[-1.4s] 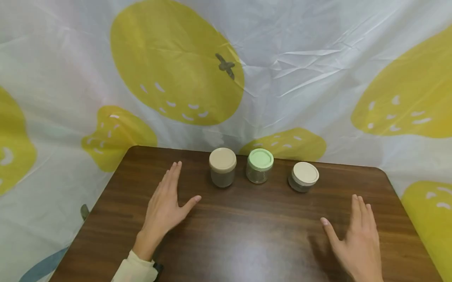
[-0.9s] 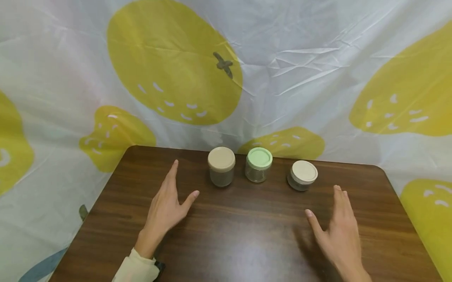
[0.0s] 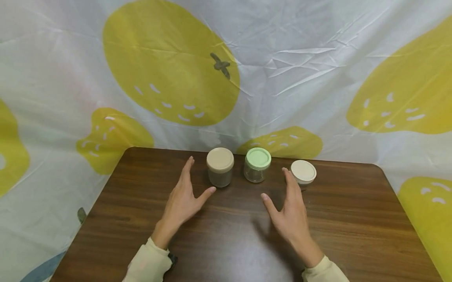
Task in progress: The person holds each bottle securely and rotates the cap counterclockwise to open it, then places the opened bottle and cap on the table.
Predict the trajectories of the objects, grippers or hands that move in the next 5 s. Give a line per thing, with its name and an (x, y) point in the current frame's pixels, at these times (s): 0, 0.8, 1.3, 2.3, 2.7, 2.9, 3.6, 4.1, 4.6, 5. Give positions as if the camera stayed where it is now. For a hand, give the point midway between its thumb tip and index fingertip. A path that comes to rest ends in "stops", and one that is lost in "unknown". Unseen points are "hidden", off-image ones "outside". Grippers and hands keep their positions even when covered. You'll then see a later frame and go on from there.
tall clear ribbed jar: (220, 176) (220, 176) (220, 176) (221, 175) (221, 176) (221, 177) (222, 176) (227, 178) (240, 190) (247, 200)
beige screw lid: (220, 159) (220, 159) (220, 159) (220, 161) (220, 161) (221, 161) (223, 161) (237, 164) (256, 179) (264, 190)
left hand: (207, 171) (215, 168) (217, 168) (217, 168) (218, 168) (218, 168) (219, 169) (230, 170) (244, 181) (250, 192)
right hand: (274, 179) (242, 167) (232, 163) (229, 163) (228, 164) (229, 164) (230, 165) (243, 167) (258, 182) (265, 194)

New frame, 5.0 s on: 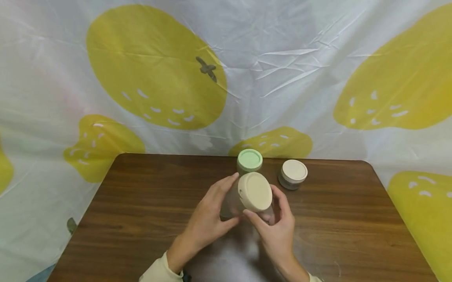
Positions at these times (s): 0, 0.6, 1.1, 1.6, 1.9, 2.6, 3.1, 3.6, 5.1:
tall clear ribbed jar: (239, 201) (244, 212) stops
beige screw lid: (255, 191) (262, 204) (264, 206) (265, 207) (264, 206) (268, 206) (268, 208) stops
left hand: (241, 194) (247, 204) (248, 206) (247, 205) (247, 205) (250, 207) stops
right hand: (256, 195) (262, 207) (264, 208) (263, 206) (268, 199) (265, 197) (262, 199) (263, 200) (261, 204)

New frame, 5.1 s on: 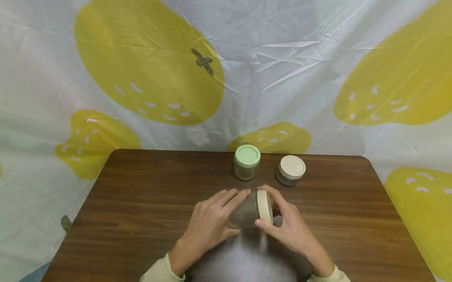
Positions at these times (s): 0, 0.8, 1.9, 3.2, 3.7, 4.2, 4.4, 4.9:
right hand: (258, 201) (269, 198) (261, 198) (269, 184) (274, 201) (269, 201) (269, 201) (263, 196)

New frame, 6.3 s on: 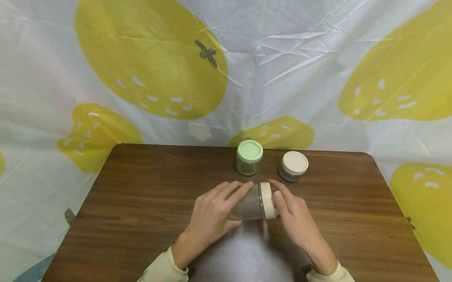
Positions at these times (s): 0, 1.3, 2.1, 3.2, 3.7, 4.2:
tall clear ribbed jar: (246, 202) (249, 202) (249, 203) (247, 203) (242, 199) (233, 192)
left hand: (248, 199) (250, 199) (249, 200) (248, 200) (243, 195) (233, 189)
right hand: (273, 184) (271, 196) (268, 193) (270, 194) (271, 192) (264, 189)

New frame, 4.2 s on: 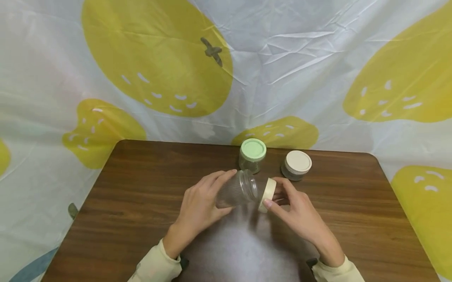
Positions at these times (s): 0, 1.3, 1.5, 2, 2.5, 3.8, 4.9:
tall clear ribbed jar: (236, 190) (194, 161) (193, 158) (188, 153) (186, 150) (187, 155) (186, 160)
beige screw lid: (268, 195) (220, 178) (217, 176) (213, 171) (211, 166) (208, 169) (210, 172)
left hand: (235, 187) (198, 161) (197, 158) (195, 152) (193, 150) (195, 155) (192, 160)
right hand: (267, 189) (226, 176) (224, 174) (218, 171) (217, 166) (218, 169) (220, 171)

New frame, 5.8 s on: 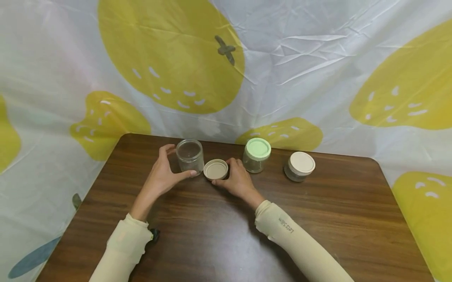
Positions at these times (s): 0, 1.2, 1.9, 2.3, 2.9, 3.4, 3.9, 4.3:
left hand: (189, 157) (191, 168) (233, 166) (242, 152) (249, 151) (252, 154) (251, 157) (256, 155)
right hand: (222, 172) (245, 180) (269, 166) (272, 149) (263, 144) (258, 146) (257, 146) (261, 148)

